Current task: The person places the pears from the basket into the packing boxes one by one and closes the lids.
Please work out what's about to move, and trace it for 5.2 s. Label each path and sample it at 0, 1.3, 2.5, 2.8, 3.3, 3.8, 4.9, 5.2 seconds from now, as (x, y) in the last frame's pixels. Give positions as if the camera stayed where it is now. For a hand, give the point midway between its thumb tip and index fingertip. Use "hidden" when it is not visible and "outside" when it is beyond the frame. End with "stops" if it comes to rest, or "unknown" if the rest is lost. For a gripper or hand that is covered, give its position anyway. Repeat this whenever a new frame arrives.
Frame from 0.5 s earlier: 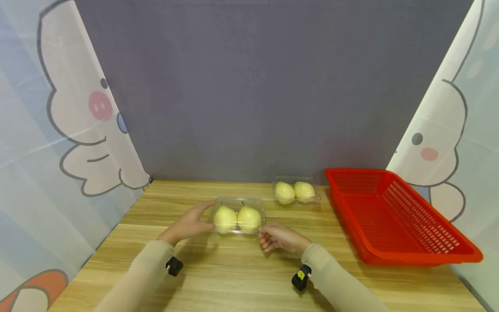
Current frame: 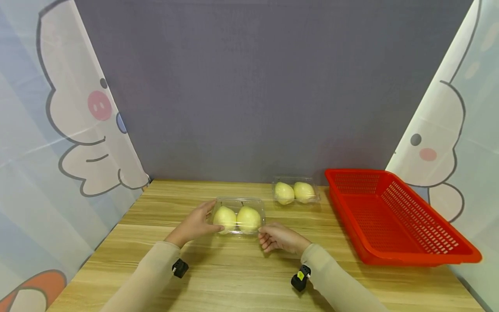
clear plastic box with two pears: (239, 217) (238, 217) (238, 216) (239, 214) (240, 211) (241, 207) (244, 199) (245, 196)
left hand: (218, 216) (218, 217) (218, 217) (220, 214) (221, 210) (223, 206) (227, 198) (228, 196)
right hand: (258, 240) (258, 219) (250, 225) (251, 222) (252, 218) (253, 213) (255, 203) (256, 201)

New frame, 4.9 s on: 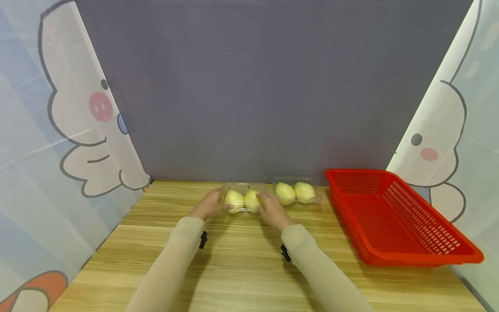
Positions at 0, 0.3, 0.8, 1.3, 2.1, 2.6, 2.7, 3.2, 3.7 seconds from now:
right hand: (256, 204) (256, 201) (257, 197) (258, 195) (258, 193) (258, 194) stops

